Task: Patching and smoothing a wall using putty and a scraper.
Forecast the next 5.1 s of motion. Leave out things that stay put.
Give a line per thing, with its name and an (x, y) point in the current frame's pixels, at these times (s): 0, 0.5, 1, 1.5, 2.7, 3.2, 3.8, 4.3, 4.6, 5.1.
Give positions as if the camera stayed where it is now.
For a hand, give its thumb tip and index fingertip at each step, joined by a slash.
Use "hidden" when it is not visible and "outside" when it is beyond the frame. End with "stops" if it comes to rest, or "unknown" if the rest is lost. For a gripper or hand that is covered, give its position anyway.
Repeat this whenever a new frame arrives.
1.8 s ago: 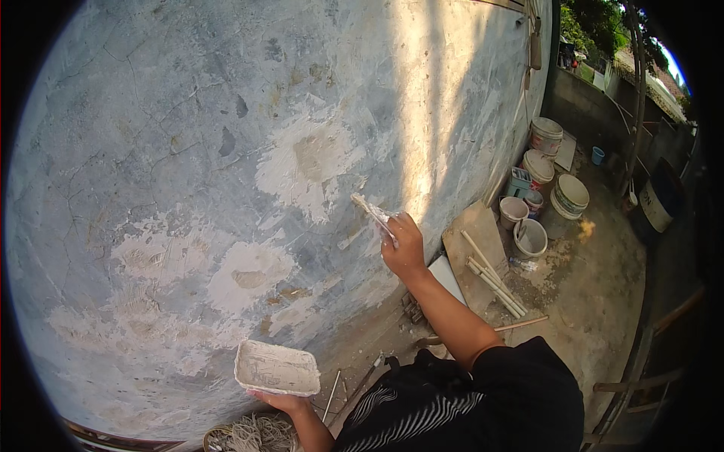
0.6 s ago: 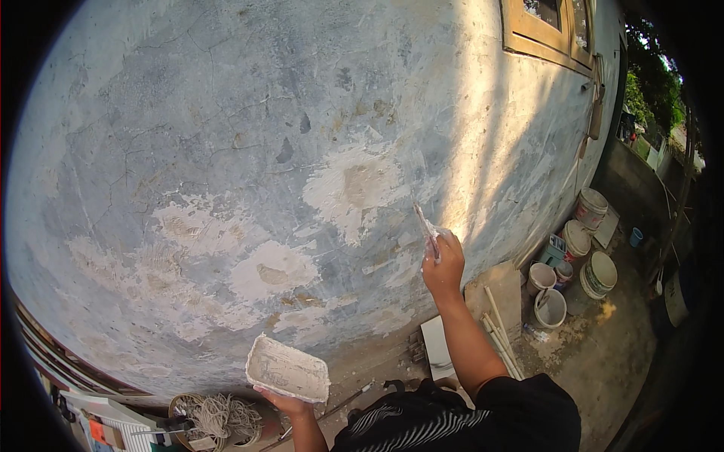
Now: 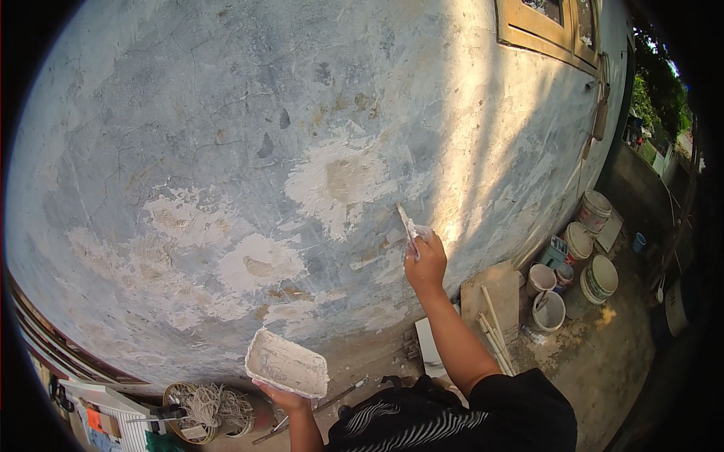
white rectangular putty tub: hidden (284, 366) (297, 351) (298, 336) (289, 339) (288, 341) (287, 347) (277, 350) (285, 355) (281, 351)
red putty scraper: (409, 229) (399, 231) (335, 317) (350, 330) (348, 330) (350, 318) (344, 320) (344, 326) (339, 318) (345, 334)
right hand: (411, 247)/(412, 240) (405, 248)/(407, 243) (351, 323)/(345, 315) (358, 346)/(351, 337) (356, 345)/(353, 345) (360, 331)/(358, 332) (352, 334)/(356, 336) (354, 339)/(353, 342) (352, 337)/(345, 324) (353, 349)/(354, 351)

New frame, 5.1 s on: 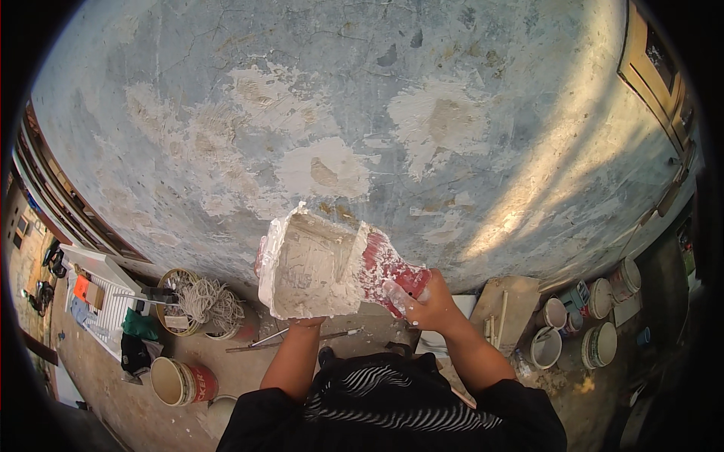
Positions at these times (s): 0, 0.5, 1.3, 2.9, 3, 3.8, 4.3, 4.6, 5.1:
white rectangular putty tub: (311, 266) (304, 274) (258, 308) (249, 289) (249, 289) (247, 292) (258, 294) (273, 293) (278, 293)
red putty scraper: (387, 271) (371, 283) (308, 310) (255, 321) (257, 321) (384, 290) (395, 276) (392, 277) (388, 281)
left hand: (266, 269)/(287, 236) (266, 282)/(281, 250) (230, 306)/(242, 279) (232, 281)/(230, 266) (233, 280)/(230, 266) (218, 282)/(236, 269) (229, 287)/(246, 271) (243, 285)/(259, 269) unknown
right hand: (388, 290)/(387, 292) (372, 296)/(367, 293) (313, 311)/(301, 307) (257, 334)/(259, 321) (259, 335)/(261, 321) (390, 291)/(390, 288) (402, 278)/(400, 273) (401, 278)/(398, 273) (396, 280)/(393, 276)

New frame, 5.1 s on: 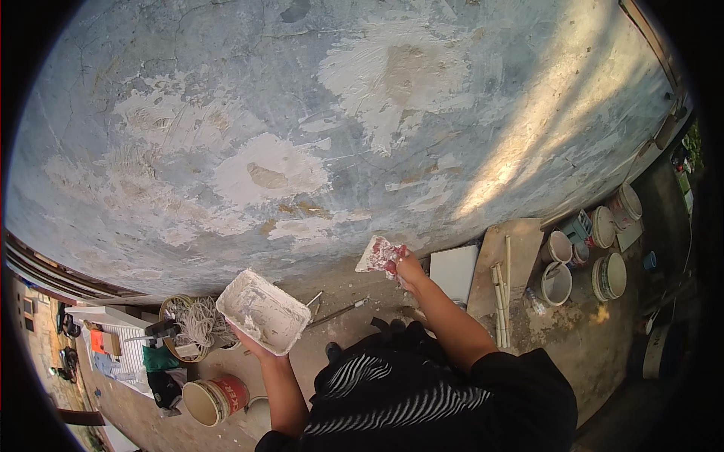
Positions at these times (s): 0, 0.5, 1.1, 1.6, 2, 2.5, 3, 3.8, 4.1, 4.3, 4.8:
white rectangular putty tub: (265, 309) (270, 308) (263, 314) (262, 320) (260, 316) (267, 315) (261, 324) (271, 315) (263, 318) stops
red putty scraper: (382, 257) (351, 258) (394, 250) (391, 251) (389, 247) (371, 250) (394, 246) (390, 255) (396, 246) (372, 263) (331, 289)
right hand: (390, 254)/(386, 250) (366, 256)/(363, 252) (400, 252)/(398, 246) (396, 256)/(393, 248) (394, 254)/(390, 247) (382, 254)/(377, 246) (405, 246)/(401, 241) (398, 258)/(395, 252) (403, 247)/(398, 240) (383, 258)/(379, 256) (341, 307)/(343, 286)

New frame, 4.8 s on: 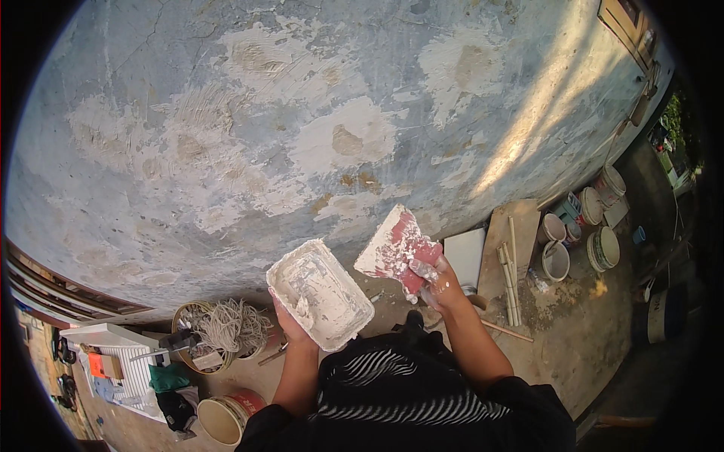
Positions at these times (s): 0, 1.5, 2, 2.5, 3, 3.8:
white rectangular putty tub: (319, 294) (292, 294) (299, 292) (286, 293) (310, 294) (328, 290)
red putty scraper: (398, 250) (342, 305) (353, 292) (457, 244) (437, 232) (439, 221)
left hand: (269, 290)/(290, 264) (244, 280)/(269, 252) (278, 320)/(260, 264) (246, 298)/(259, 269) (271, 298)/(283, 271) (290, 301)/(298, 270)
right hand: (411, 264)/(407, 247) (353, 323)/(349, 299) (374, 294)/(368, 279) (465, 253)/(458, 249) (445, 236)/(438, 232) (444, 225)/(438, 222)

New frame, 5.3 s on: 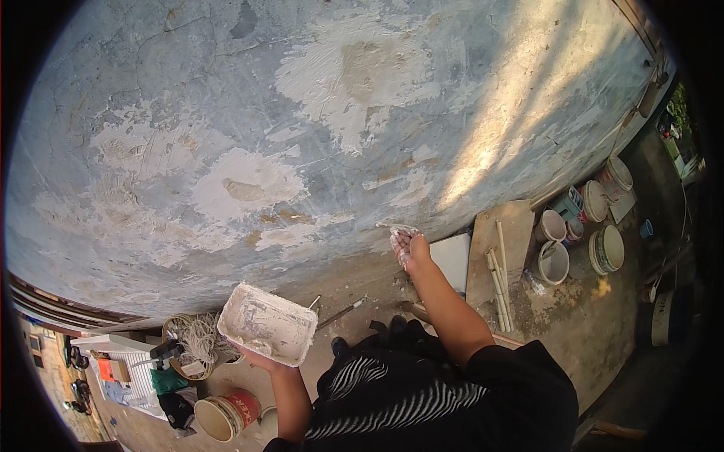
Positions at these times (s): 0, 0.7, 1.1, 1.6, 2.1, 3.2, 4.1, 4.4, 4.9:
white rectangular putty tub: (268, 324) (286, 315) (296, 292) (293, 299) (315, 307) (311, 298) (295, 292) (285, 301) (290, 296)
red putty scraper: (400, 231) (395, 233) (358, 274) (372, 262) (356, 276) (371, 297) (363, 297) (366, 270) (345, 290)
left hand: (231, 335)/(240, 305) (247, 322)/(258, 295) (252, 300)/(268, 269) (243, 309)/(256, 275) (260, 294)/(292, 269) (257, 289)/(288, 261) (250, 332)/(250, 276) (238, 338)/(239, 289) (255, 345)/(247, 280)
right hand: (410, 231)/(400, 229) (406, 237)/(397, 234) (373, 285)/(365, 275) (387, 276)/(382, 273) (379, 283)/(374, 271) (390, 305)/(386, 295) (375, 314)/(367, 312) (378, 295)/(370, 288) (360, 312)/(350, 297)

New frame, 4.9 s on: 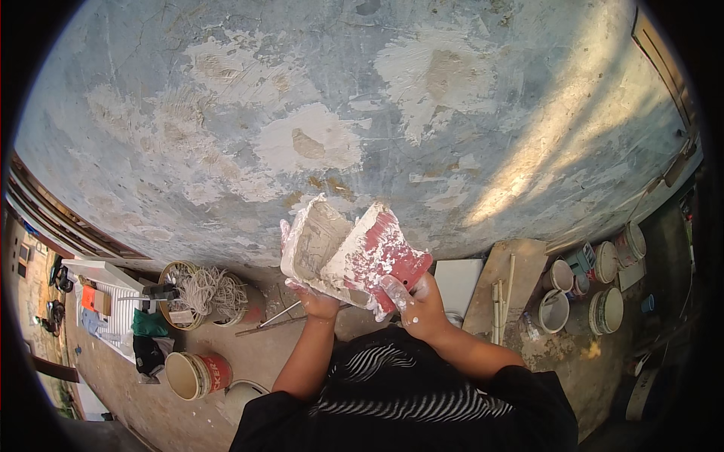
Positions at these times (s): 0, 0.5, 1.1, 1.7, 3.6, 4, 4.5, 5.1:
white rectangular putty tub: (322, 251) (310, 273) (304, 287) hidden (299, 290) stops
red putty scraper: (377, 257) (447, 249) (415, 243) (417, 229) (430, 238) (415, 235) (407, 245) (420, 251)
left hand: (277, 286)/(282, 229) (266, 285)/(280, 254) (263, 296)/(275, 268) unknown
right hand: (386, 279)/(379, 265) (450, 255)/(442, 251) (425, 242)/(416, 241) (428, 225)/(417, 224) (432, 240)/(426, 237) (411, 240)/(410, 237) (405, 253)/(403, 249) (422, 263)/(423, 264)

